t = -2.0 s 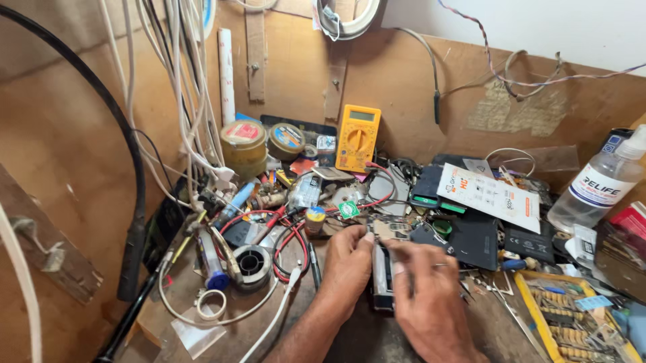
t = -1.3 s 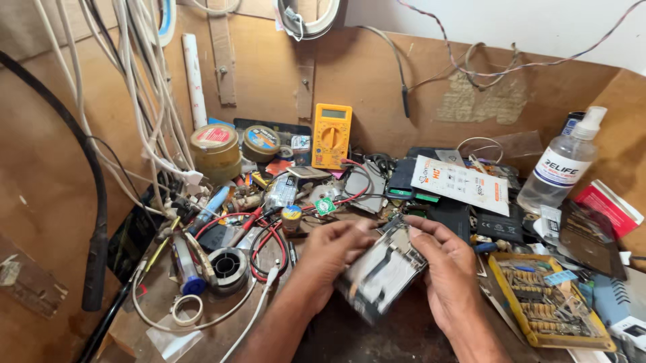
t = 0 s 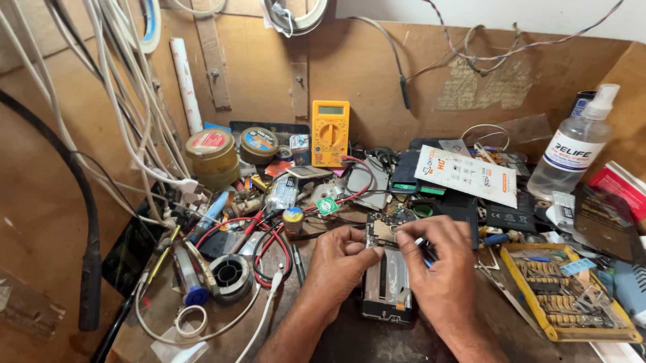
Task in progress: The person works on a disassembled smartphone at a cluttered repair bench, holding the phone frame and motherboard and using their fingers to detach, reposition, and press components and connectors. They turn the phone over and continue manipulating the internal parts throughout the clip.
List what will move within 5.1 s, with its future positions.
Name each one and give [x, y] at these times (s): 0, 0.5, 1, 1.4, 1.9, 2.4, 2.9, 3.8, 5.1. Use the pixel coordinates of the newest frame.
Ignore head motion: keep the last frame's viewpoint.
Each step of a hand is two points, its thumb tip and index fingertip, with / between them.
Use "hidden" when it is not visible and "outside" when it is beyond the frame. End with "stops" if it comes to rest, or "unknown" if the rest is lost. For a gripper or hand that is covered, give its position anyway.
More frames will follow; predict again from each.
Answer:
disassembled smartphone with exposed motherboard: [390, 270] [384, 273] [380, 270] [381, 270] [379, 268] [370, 266] [364, 267] [374, 267] [374, 269]
thin blue pry tool: [425, 251] [414, 255] [413, 261] [418, 266] [415, 264] hidden hidden [412, 266] [401, 260]
left hand: [381, 253]/[376, 245] [378, 254]/[374, 243] [374, 252]/[370, 243] [374, 253]/[373, 236] [372, 247]/[373, 237] [366, 244]/[367, 234] [363, 245]/[364, 234] [370, 249]/[369, 235] [367, 250]/[367, 235]
right hand: [399, 237]/[405, 233] [383, 250]/[388, 241] [380, 254]/[385, 245] [389, 245]/[394, 238] [386, 247]/[388, 232] [376, 256]/[372, 238] [369, 258]/[363, 240] [390, 249]/[394, 231] [373, 255]/[377, 247]

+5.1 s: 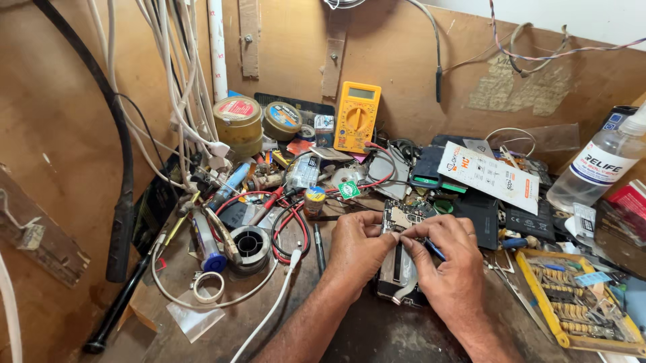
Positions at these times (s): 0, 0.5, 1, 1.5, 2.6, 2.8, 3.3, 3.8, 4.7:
right hand: [405, 241]/[410, 234] [404, 238]/[405, 223] [400, 242]/[411, 228] [406, 239]/[421, 225] [405, 252]/[407, 233] [404, 252]/[409, 240] [406, 262]/[399, 236] [419, 254]/[424, 244] [410, 229]/[422, 209]

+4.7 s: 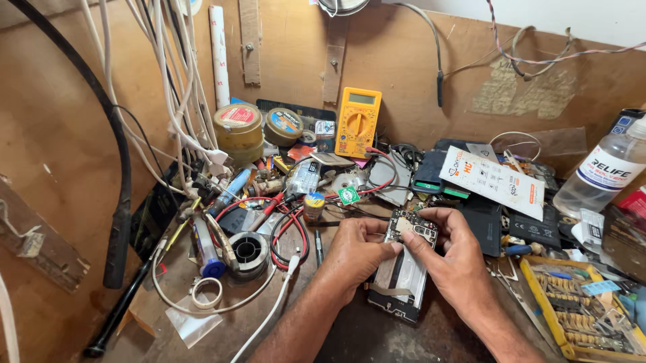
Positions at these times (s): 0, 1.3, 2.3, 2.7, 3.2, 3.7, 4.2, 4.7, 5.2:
disassembled smartphone with exposed motherboard: [405, 266] [405, 268] [403, 270] [403, 267] [395, 265] [391, 263] [390, 264] [415, 264] [430, 249]
thin blue pry tool: hidden hidden hidden [453, 262] hidden hidden hidden [462, 277] hidden
left hand: [400, 248]/[400, 234] [401, 239]/[403, 238] [400, 243]/[405, 239] [399, 241]/[403, 237] [391, 237]/[395, 237] [382, 233]/[389, 233] [382, 235]/[389, 235] [405, 233]/[410, 227] [380, 193]/[396, 209]
right hand: [407, 236]/[420, 216] [407, 237]/[426, 209] [407, 241]/[421, 217] [436, 240]/[442, 220] [417, 267]/[414, 241] [410, 272]/[401, 239] [408, 274]/[398, 240] [476, 225]/[464, 215] [473, 226]/[460, 231]

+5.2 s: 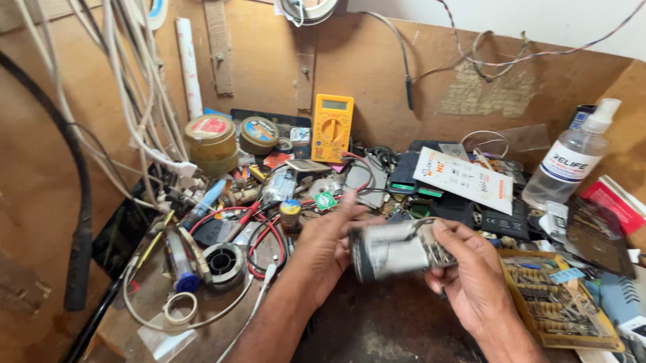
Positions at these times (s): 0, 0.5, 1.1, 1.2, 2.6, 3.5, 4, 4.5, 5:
disassembled smartphone with exposed motherboard: [402, 249] [364, 223] [366, 238] stops
left hand: [349, 197]/[367, 212] [369, 231]/[363, 209] [363, 238]/[347, 198] [361, 241]/[343, 201] [360, 241]/[349, 202] [365, 238]/[360, 222] [371, 245]/[361, 225] [373, 249]/[360, 224] [372, 251]/[360, 226]
right hand: [440, 224]/[429, 230] [408, 235]/[406, 223] [385, 254]/[389, 247] stops

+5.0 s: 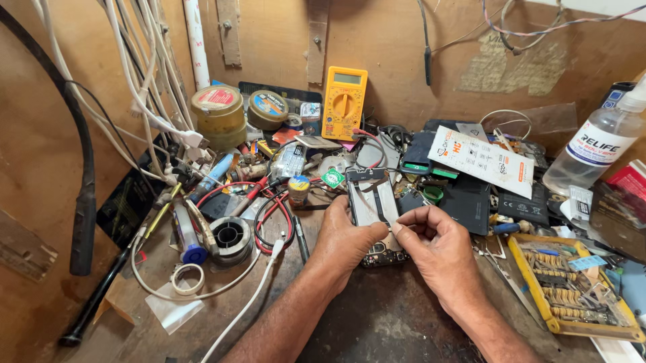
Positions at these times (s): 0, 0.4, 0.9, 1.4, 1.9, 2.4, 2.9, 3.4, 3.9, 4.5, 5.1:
disassembled smartphone with exposed motherboard: [374, 216] [375, 216] [374, 216] [375, 215] [375, 216] [377, 217] [377, 217] [376, 219] [374, 216] [364, 215] [360, 216]
left hand: [383, 229]/[371, 204] [384, 230]/[371, 203] [385, 229]/[371, 203] [385, 226]/[373, 202] [378, 216]/[371, 201] [376, 217]/[372, 199] [375, 220]/[370, 201] [374, 220]/[369, 200] [377, 220]/[368, 204] [369, 221]/[360, 196] [365, 221]/[357, 198]
right hand: [397, 229]/[397, 226] [395, 230]/[396, 228] [395, 230]/[397, 227] [398, 228]/[400, 221] [396, 227]/[397, 224] [393, 228]/[397, 226] [393, 226]/[397, 225] [389, 227]/[397, 226] [398, 221]/[397, 220] [395, 239]/[393, 224] [388, 245]/[385, 225]

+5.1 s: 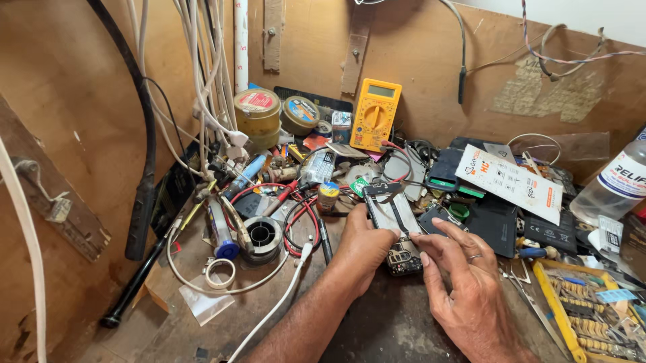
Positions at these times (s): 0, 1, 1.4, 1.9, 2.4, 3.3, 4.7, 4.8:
disassembled smartphone with exposed motherboard: [394, 227] [393, 228] [395, 230] [399, 228] [404, 231] [407, 229] stops
thin blue pry tool: hidden [447, 255] [455, 261] [465, 269] [461, 258] hidden hidden hidden
left hand: [397, 233]/[388, 209] [396, 234]/[386, 213] [397, 233]/[389, 207] [397, 235]/[389, 207] [412, 239]/[398, 207] stops
right hand: [425, 258]/[423, 239] [410, 277]/[415, 241] [405, 282]/[413, 240] [448, 261]/[456, 240] [456, 249]/[456, 237] [428, 245]/[429, 243] stops

